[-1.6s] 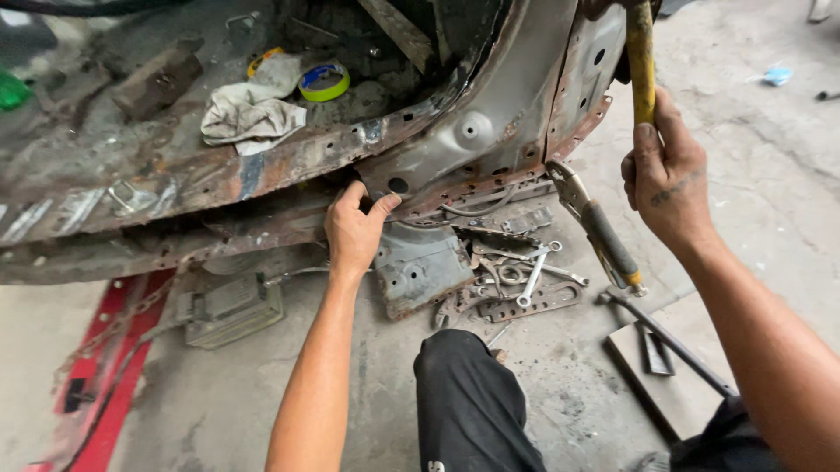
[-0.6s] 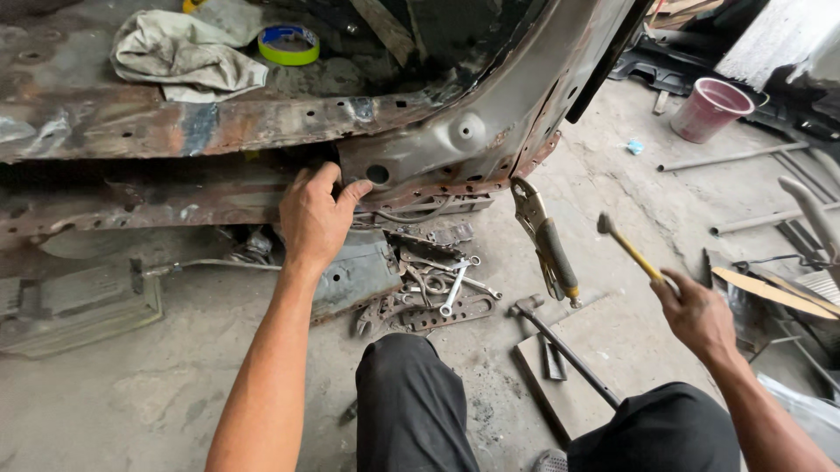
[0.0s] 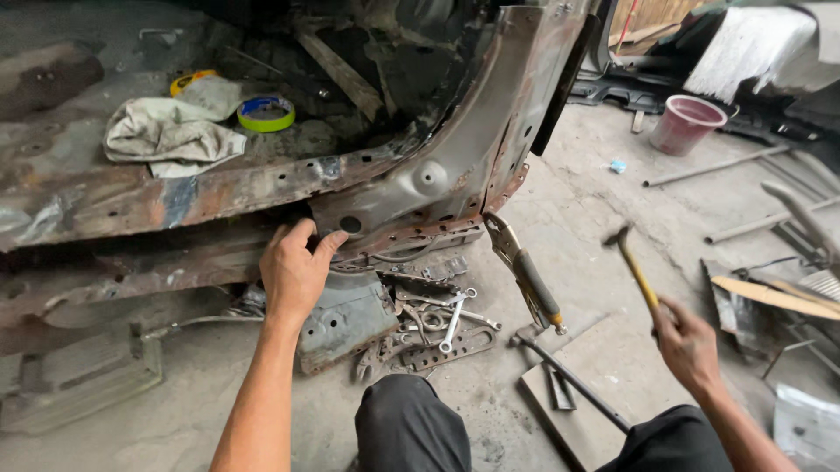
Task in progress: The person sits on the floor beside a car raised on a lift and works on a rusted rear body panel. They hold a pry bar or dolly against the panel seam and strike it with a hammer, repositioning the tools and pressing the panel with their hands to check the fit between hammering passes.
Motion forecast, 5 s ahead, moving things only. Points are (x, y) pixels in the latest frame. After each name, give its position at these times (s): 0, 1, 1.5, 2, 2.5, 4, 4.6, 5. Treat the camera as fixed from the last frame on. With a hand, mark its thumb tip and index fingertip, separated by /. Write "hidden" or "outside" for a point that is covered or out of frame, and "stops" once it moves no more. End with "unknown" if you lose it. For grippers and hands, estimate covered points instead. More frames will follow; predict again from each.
yellow-handled hammer: (640, 278) (526, 109) (518, 113) (517, 114) (533, 123) (558, 111) (527, 112) (544, 152)
curved grey rusty sheet-metal panel: (438, 168) (427, 176) (418, 177) (413, 177) (409, 175) (432, 175) stops
left hand: (344, 234)/(313, 237) (338, 239)/(305, 251) (333, 238)/(310, 249) (329, 241)/(307, 253) (327, 243)/(302, 255) (477, 103)/(442, 71) (476, 102)/(443, 74) (471, 99)/(438, 82)
right hand: (654, 307)/(655, 294) (542, 159)/(547, 120) (536, 164)/(544, 122) (526, 168)/(534, 126) (533, 174)/(533, 147) (544, 168)/(547, 136) (534, 166)/(544, 131) (545, 202)/(541, 174)

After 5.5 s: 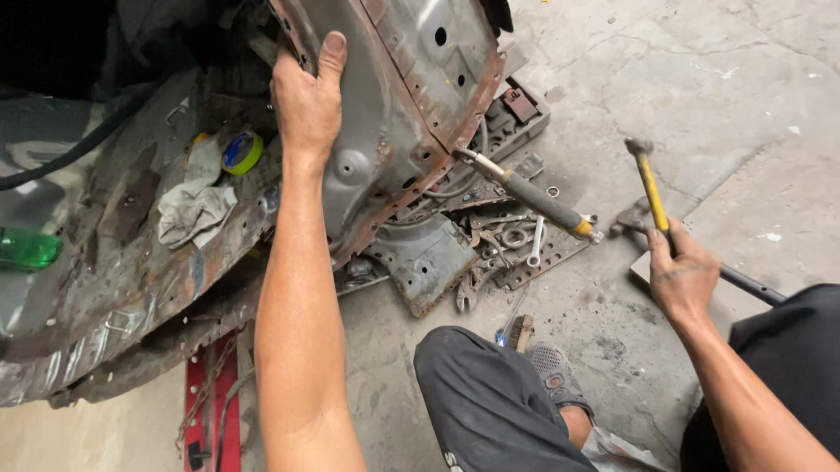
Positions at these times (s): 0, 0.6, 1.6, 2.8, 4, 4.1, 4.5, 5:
yellow-handled hammer: (651, 191) (624, 294) (624, 294) hidden hidden hidden hidden hidden
locking pliers with grey and yellow grip: (532, 197) (532, 197) (486, 235) (651, 266) stops
left hand: (340, 39)/(320, 29) (338, 28)/(312, 9) (336, 39)/(299, 9) (336, 105)/(295, 53) (312, 81)/(300, 53) stops
right hand: (649, 229)/(658, 209) (592, 215)/(577, 205) (524, 242)/(554, 239) (455, 133)/(453, 116) (456, 131)/(451, 119) (456, 131)/(455, 114) (456, 135)/(469, 98) (456, 135)/(470, 95)

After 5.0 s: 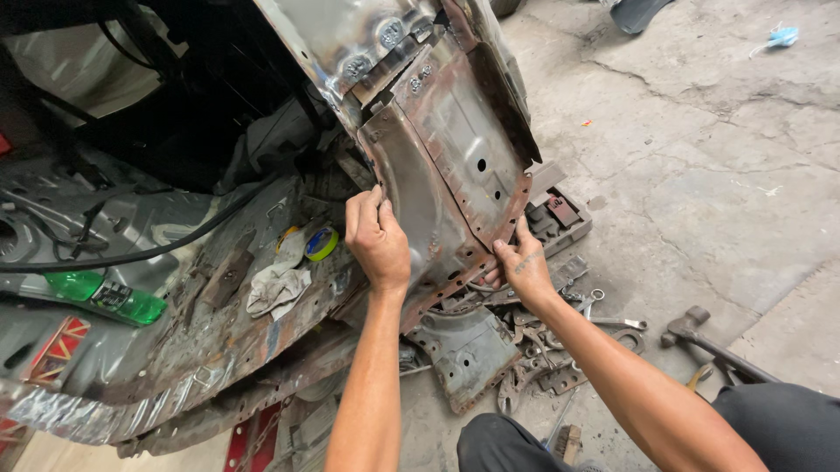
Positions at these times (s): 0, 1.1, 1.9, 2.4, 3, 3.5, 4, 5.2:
left hand: (386, 204)/(379, 186) (384, 205)/(378, 187) (389, 186)/(368, 177) (389, 178)/(384, 190) (389, 181)/(381, 184) (388, 190)/(367, 169) (387, 188)/(368, 166) (389, 182)/(366, 166)

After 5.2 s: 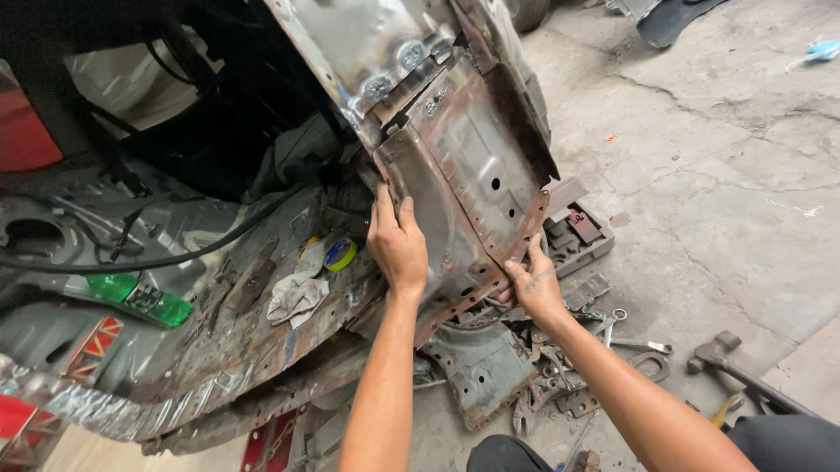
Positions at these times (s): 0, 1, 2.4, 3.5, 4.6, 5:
left hand: (406, 199)/(384, 183) (407, 203)/(379, 178) (403, 216)/(371, 182) (406, 205)/(376, 173) (360, 321)/(354, 301) (363, 314)/(358, 303)
right hand: (509, 263)/(536, 232) (509, 263)/(538, 234) (501, 278)/(535, 242) (503, 267)/(535, 233) (511, 265)/(534, 227) (515, 263)/(540, 225)

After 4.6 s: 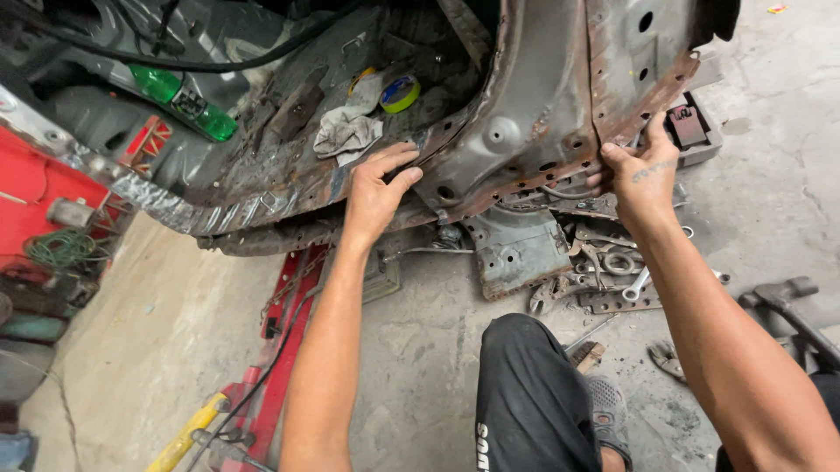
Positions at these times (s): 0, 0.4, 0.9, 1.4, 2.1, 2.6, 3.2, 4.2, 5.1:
curved grey rusty sheet-metal panel: (509, 121) (518, 118) (529, 112) (531, 113) (540, 105) (539, 106) (531, 116) (524, 115) (512, 115)
left hand: (417, 172)/(415, 148) (423, 165)/(419, 150) (429, 162)/(420, 150) (429, 161)/(420, 147) (433, 159)/(419, 150) (432, 160)/(418, 150) (428, 162)/(418, 151) (433, 160)/(418, 151) outside/(500, 9)
right hand: (607, 146)/(656, 102) (614, 145)/(663, 102) (625, 142)/(656, 103) (626, 141)/(663, 105) (634, 138)/(651, 106) (634, 138)/(650, 108) (625, 142)/(662, 105) (617, 143)/(662, 105) (604, 144)/(655, 105)

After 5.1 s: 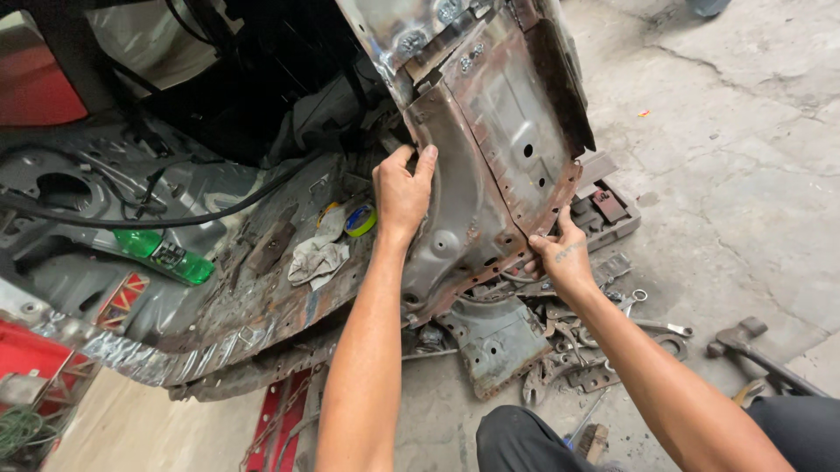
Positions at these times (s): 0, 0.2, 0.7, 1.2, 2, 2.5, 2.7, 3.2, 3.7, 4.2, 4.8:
left hand: (432, 147)/(423, 157) (432, 147)/(417, 165) (426, 140)/(401, 163) (421, 145)/(402, 154) (425, 140)/(408, 160) (425, 141)/(406, 161) (425, 140)/(409, 157) stops

